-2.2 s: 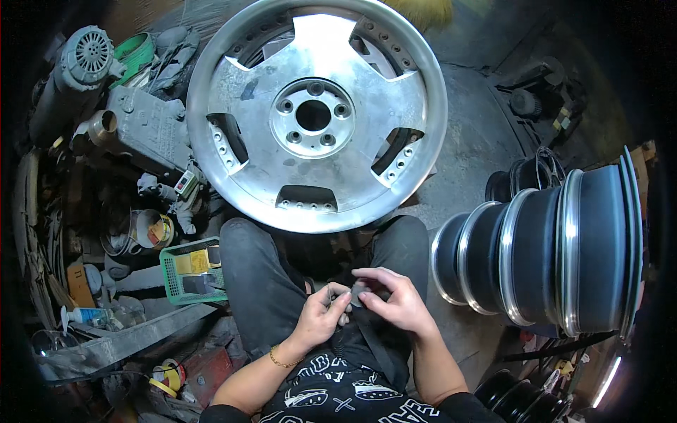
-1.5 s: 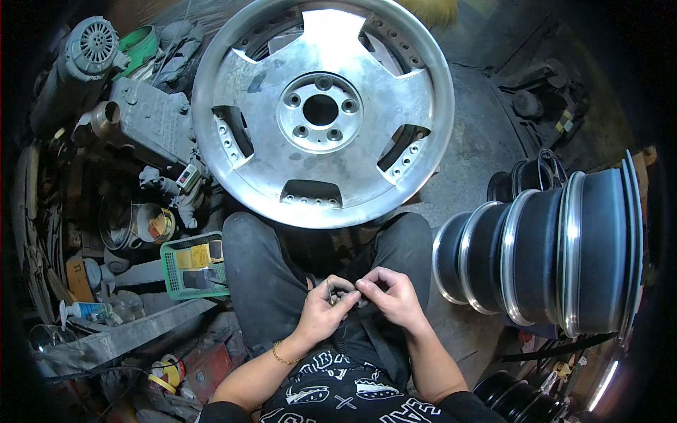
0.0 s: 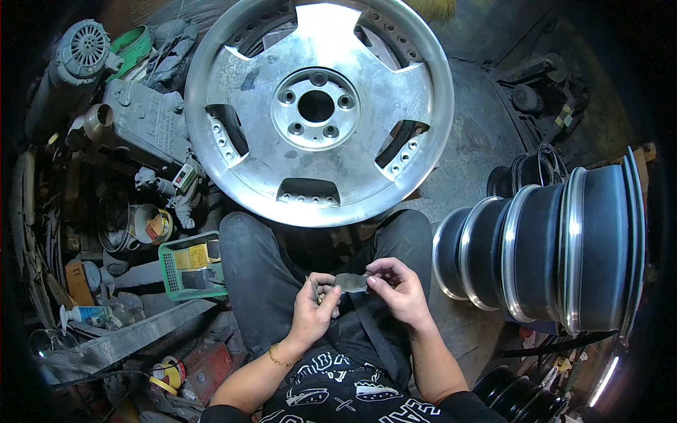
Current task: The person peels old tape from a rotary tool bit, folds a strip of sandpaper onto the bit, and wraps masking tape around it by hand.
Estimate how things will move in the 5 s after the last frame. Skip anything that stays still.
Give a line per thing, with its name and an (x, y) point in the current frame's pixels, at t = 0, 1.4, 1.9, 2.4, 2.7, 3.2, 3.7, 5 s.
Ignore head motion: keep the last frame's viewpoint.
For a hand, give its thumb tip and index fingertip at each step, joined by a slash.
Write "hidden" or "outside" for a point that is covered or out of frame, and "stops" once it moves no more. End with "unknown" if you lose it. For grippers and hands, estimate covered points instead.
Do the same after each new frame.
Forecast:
rotary tool with thin metal bit: (319, 296) (327, 300) (317, 297) (313, 299) (313, 296) (314, 306) (315, 316) (284, 341)
dark sandpaper strip: hidden hidden hidden hidden hidden hidden (203, 274) (197, 261)
left hand: (338, 287)/(336, 288) (351, 295)/(349, 289) (342, 292)/(341, 285) (331, 289)/(330, 286) (336, 287)/(338, 287) (342, 285)/(344, 268) (205, 270)/(201, 271) (191, 261)/(195, 259)
right hand: (370, 281)/(367, 269) (363, 284)/(353, 282) (449, 227)/(449, 225) (408, 197)/(410, 194) (417, 198)/(413, 192) (341, 307)/(336, 291) (307, 324)/(305, 325) (288, 348)/(284, 331)

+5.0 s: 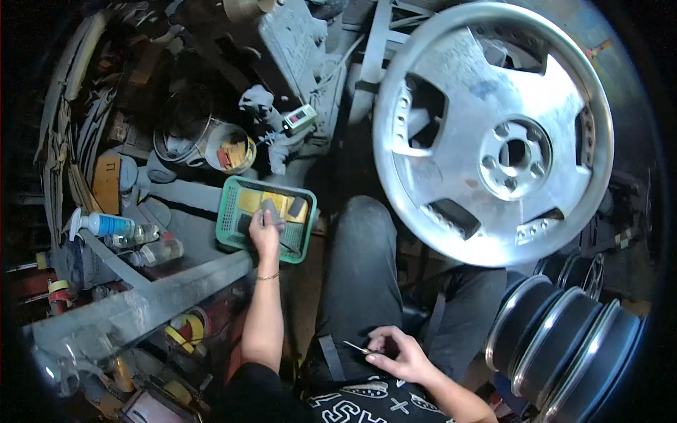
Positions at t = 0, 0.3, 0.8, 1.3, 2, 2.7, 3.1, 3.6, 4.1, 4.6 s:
rotary tool with thin metal bit: (366, 351) (349, 380) (455, 357) (437, 356) (455, 361) (448, 362) (449, 362) (451, 363) (453, 363) hidden
dark sandpaper strip: (271, 213) (293, 251) (414, 299) (449, 332) (454, 323) (448, 322) (446, 323) (447, 326) (446, 324) (443, 323)
left hand: (264, 211)/(268, 209) (293, 256)/(296, 244) (402, 303)/(414, 289) (440, 335)/(456, 323) (446, 323)/(450, 314) (440, 325)/(444, 316) (439, 324)/(441, 318) (441, 328)/(442, 322) (438, 324)/(443, 320) (436, 323)/(440, 318)
right hand: (368, 359)/(369, 341) (357, 386)/(357, 374) (452, 365)/(455, 357) (448, 354)/(452, 347) (454, 337)/(458, 322) (446, 333)/(455, 321) (447, 332)/(454, 320) (447, 334)/(454, 324) (448, 328)/(456, 321) (446, 329)/(450, 321)

